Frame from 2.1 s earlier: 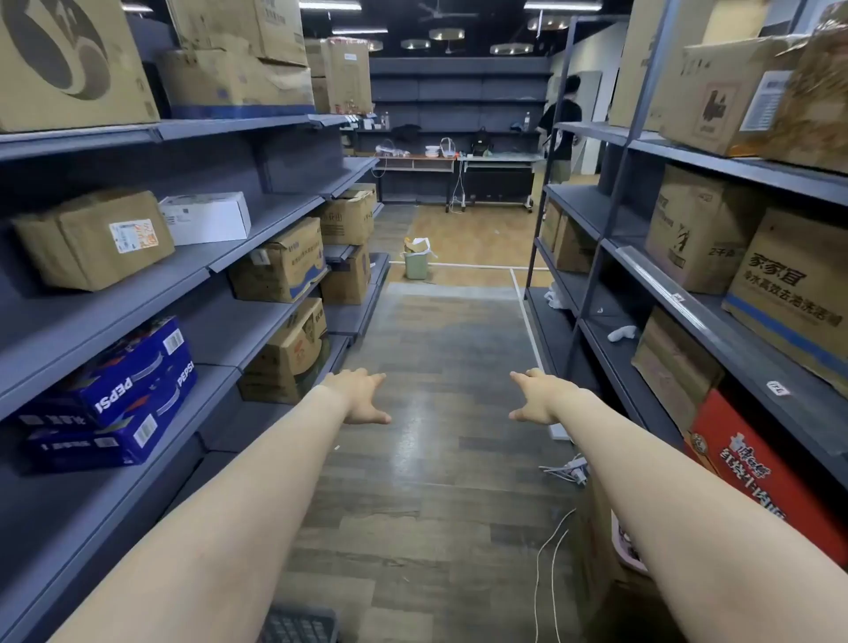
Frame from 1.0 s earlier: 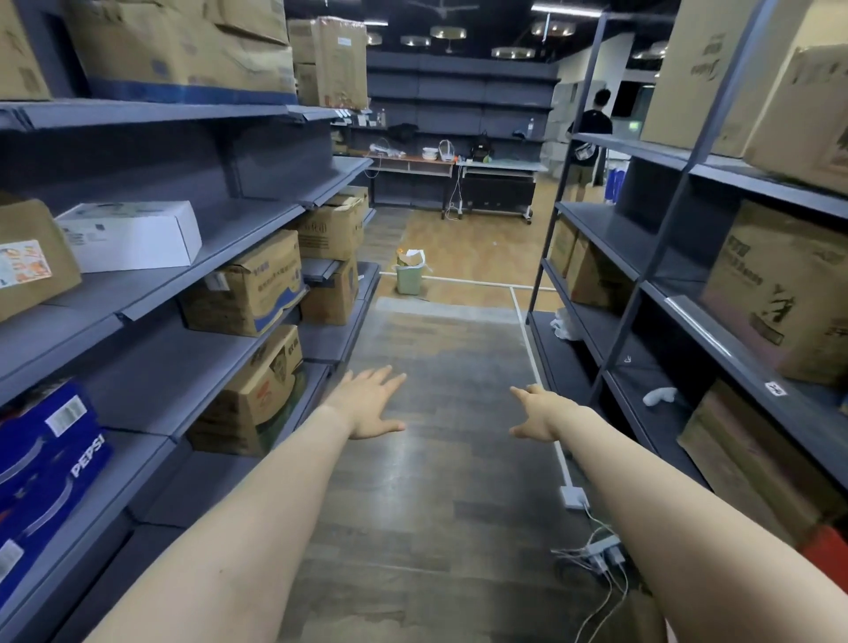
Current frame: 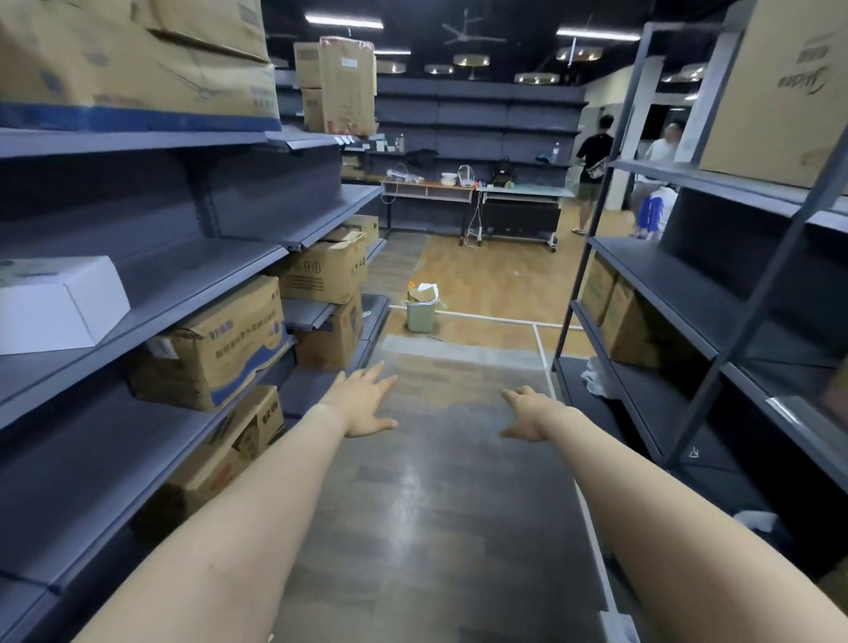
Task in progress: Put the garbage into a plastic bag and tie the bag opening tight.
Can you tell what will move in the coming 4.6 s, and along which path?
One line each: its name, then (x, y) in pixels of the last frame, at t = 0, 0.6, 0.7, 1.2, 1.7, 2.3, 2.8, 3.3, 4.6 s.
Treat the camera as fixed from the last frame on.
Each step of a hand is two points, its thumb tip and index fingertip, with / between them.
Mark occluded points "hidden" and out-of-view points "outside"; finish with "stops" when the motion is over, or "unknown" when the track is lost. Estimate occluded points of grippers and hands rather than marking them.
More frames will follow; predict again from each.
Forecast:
left hand: (398, 421)/(396, 371) (423, 360)/(418, 332) (436, 346)/(429, 320) (470, 316)/(463, 298) (456, 278)/(450, 265) (474, 258)/(466, 248) (475, 249)/(469, 241) (460, 233)/(453, 226) (439, 223)/(427, 220)
right hand: (498, 432)/(502, 387) (502, 362)/(503, 336) (509, 349)/(509, 324) (526, 319)/(526, 303) (502, 285)/(503, 276) (507, 261)/(505, 254) (507, 252)/(504, 245) (489, 232)/(484, 227) (455, 220)/(448, 217)

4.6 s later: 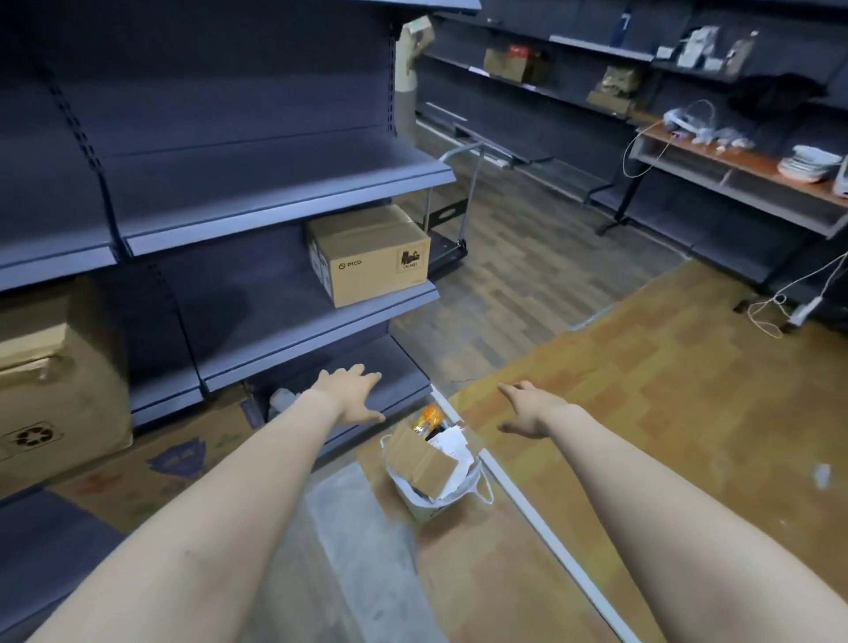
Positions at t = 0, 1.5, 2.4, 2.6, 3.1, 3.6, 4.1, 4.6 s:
yellow and orange drink bottle: (428, 420) (428, 420) (428, 420) (428, 420) (428, 420) (428, 420) (415, 438) (427, 449)
folded brown cardboard piece: (420, 460) (420, 460) (417, 459) (422, 465) (430, 468) (431, 479) (430, 474) (410, 474)
white paper sheet: (453, 453) (453, 453) (452, 482) (450, 481) (453, 474) stops
left hand: (384, 417)/(378, 369) (427, 469)/(414, 445) (414, 453)/(401, 437) (441, 470)/(417, 451) (428, 474)/(431, 446) (440, 463)/(417, 466) (383, 455)/(377, 462) (383, 449)/(390, 453)
right hand: (496, 424)/(499, 382) (470, 452)/(459, 429) (442, 479)/(433, 441) (434, 473)/(430, 439) (439, 460)/(429, 439) (431, 435)/(416, 416) (427, 442)/(413, 430) (423, 444)/(429, 434)

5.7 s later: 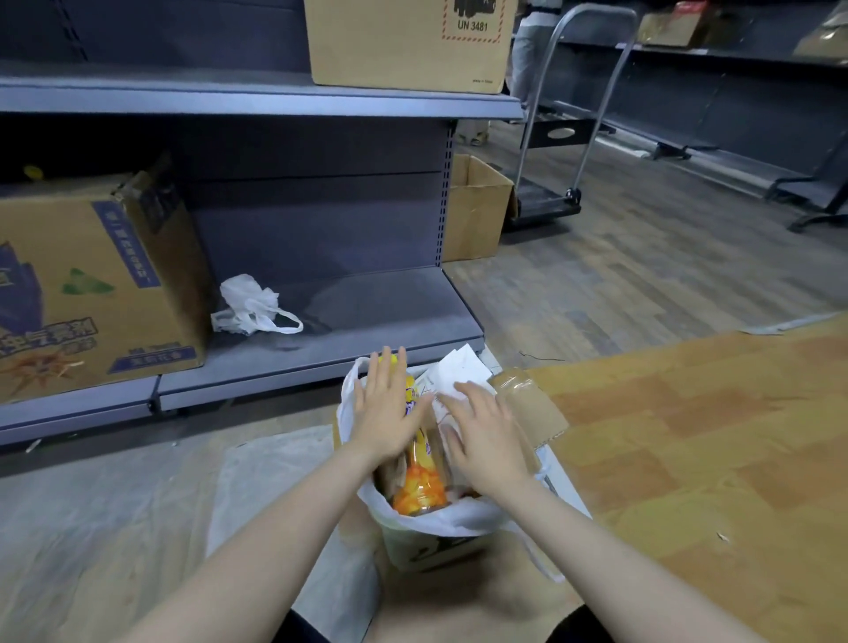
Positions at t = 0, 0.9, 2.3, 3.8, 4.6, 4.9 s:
white plastic bag with blue print: (444, 517) (444, 517) (547, 517) (504, 501) (498, 495) (482, 502)
yellow and orange drink bottle: (416, 457) (404, 446) (411, 433) (411, 433) (411, 433) (429, 473)
folded brown cardboard piece: (395, 471) (409, 457) stops
white paper sheet: (458, 384) (467, 426) (476, 414) (497, 425) (489, 425) (470, 421)
taped brown cardboard scrap: (530, 408) (528, 445) (563, 424) (529, 409) stops
left hand: (426, 389)/(402, 348) (395, 399)/(374, 357) (526, 473)/(547, 431) (502, 477)/(507, 420) (503, 476)/(506, 418) (443, 412)/(435, 403)
right hand: (448, 425)/(440, 403) (553, 425)/(538, 427) (600, 441)/(598, 442) (492, 368)/(495, 360) (459, 381)/(471, 366) (399, 366)/(424, 360)

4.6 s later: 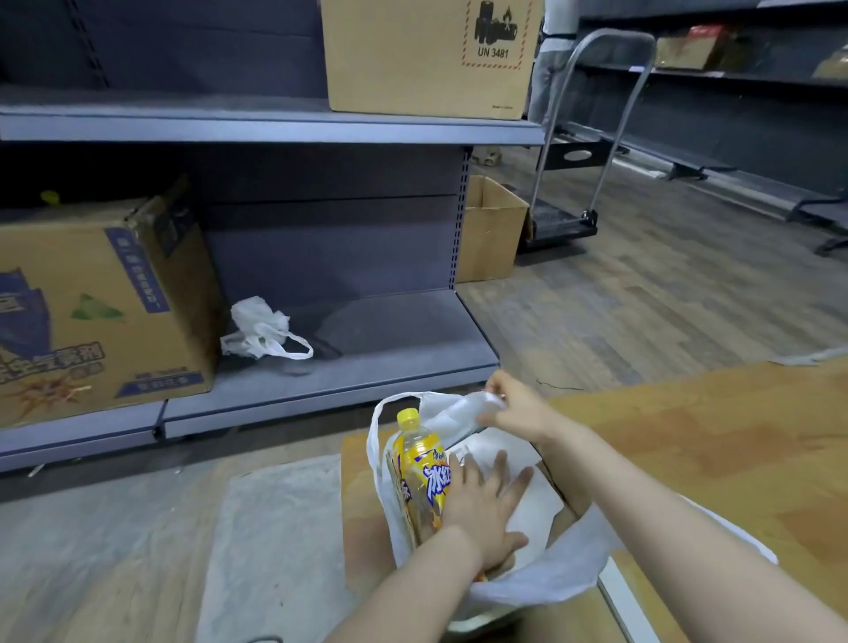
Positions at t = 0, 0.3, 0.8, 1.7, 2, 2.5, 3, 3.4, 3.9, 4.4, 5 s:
white plastic bag with blue print: (523, 563) (507, 567) (496, 582) (482, 440) (486, 451) (492, 492) (484, 456) (509, 468) (507, 482) (460, 504) (463, 503)
pale green trash bin: (484, 615) (484, 615) (484, 615) (484, 615) (484, 615) (484, 615) (484, 615) (484, 615) (455, 597) outside (423, 639)
yellow and orange drink bottle: (425, 477) (444, 526) (470, 563) (433, 510) (440, 468) stops
folded brown cardboard piece: (407, 504) (407, 504) (445, 514) (420, 527) (422, 536) (464, 540) (434, 512) (442, 533) (441, 489) stops
white paper sheet: (514, 484) (503, 507) stops
left hand: (524, 528)/(527, 463) (461, 462)/(451, 449) (435, 546)/(445, 472) (414, 547)/(414, 562) (426, 544)/(417, 553) (463, 566)/(474, 509) (470, 532)/(482, 515) (380, 419)/(343, 391) (412, 311)/(411, 359) (340, 286)/(329, 332) (400, 373)/(419, 353)
right hand: (477, 421)/(489, 405) (412, 403)/(439, 396) (392, 417)/(371, 421) (448, 528)/(445, 508) (500, 519)/(483, 506) (657, 451)/(684, 487) (439, 450)/(422, 431) (442, 461)/(434, 421) (627, 347)/(618, 293) (564, 315)/(546, 274) (501, 348)/(477, 288)

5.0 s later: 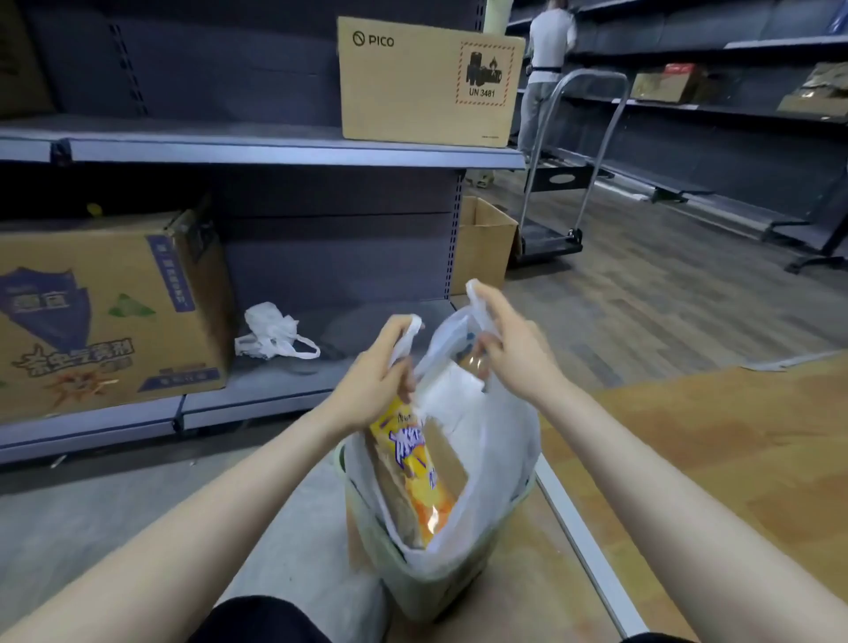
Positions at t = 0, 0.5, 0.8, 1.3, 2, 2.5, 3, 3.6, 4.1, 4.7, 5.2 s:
white plastic bag with blue print: (457, 451) (452, 454) (454, 461) (449, 468) (430, 471) stops
pale green trash bin: (424, 577) (415, 576) (427, 578) (425, 577) (416, 576) (416, 578) (420, 570) (426, 562) (416, 561) (401, 563) (400, 565)
folded brown cardboard piece: (431, 471) (431, 471) (430, 503) (436, 505) (441, 486) (434, 478) (443, 470) (438, 462) (420, 471) stops
left hand: (406, 347)/(422, 330) (453, 443)/(435, 357) (410, 537)/(402, 402) (415, 475)/(384, 393) (429, 450)/(406, 387) (441, 489)/(398, 395) (454, 479)/(419, 397) (426, 434)/(408, 383) (408, 426)/(390, 372) (392, 413)/(399, 395) (431, 425)/(411, 422)
right hand: (488, 330)/(468, 281) (500, 323)/(485, 282) (483, 353)/(485, 295) (487, 396)/(508, 343) (472, 392)/(475, 419) (465, 418)/(467, 408) (453, 438)/(438, 433) (448, 432)/(432, 399) (423, 440)/(412, 445) (402, 469)/(398, 476) (396, 459)/(381, 459)

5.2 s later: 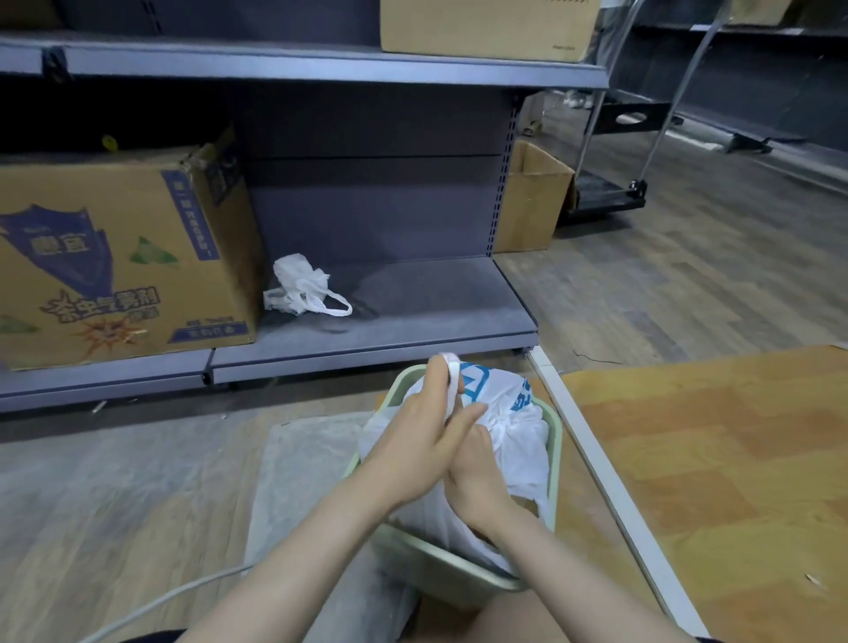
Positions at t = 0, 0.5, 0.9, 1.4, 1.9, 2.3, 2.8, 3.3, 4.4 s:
white plastic bag with blue print: (477, 451) (473, 458) (462, 455) (462, 451) (460, 459) (453, 458) (474, 467) (489, 481) (444, 483)
pale green trash bin: (444, 567) (455, 578) (455, 578) (458, 565) (457, 560) (461, 553) (458, 548) (495, 575) (453, 600)
left hand: (485, 403)/(461, 398) (464, 504)/(411, 397) (431, 464)/(458, 447) (457, 421)/(460, 432) (470, 417)/(486, 408) (482, 417)/(486, 435) (462, 414)/(489, 406) (483, 401)/(476, 406) (433, 424)/(424, 419)
right hand: (437, 435)/(419, 433) (440, 457)/(429, 445) (431, 449)/(434, 452) (479, 399)/(465, 414) (460, 397)/(443, 396) (473, 400)/(464, 416) (509, 402)/(499, 422) (536, 386)/(525, 404) (471, 474)/(485, 438)

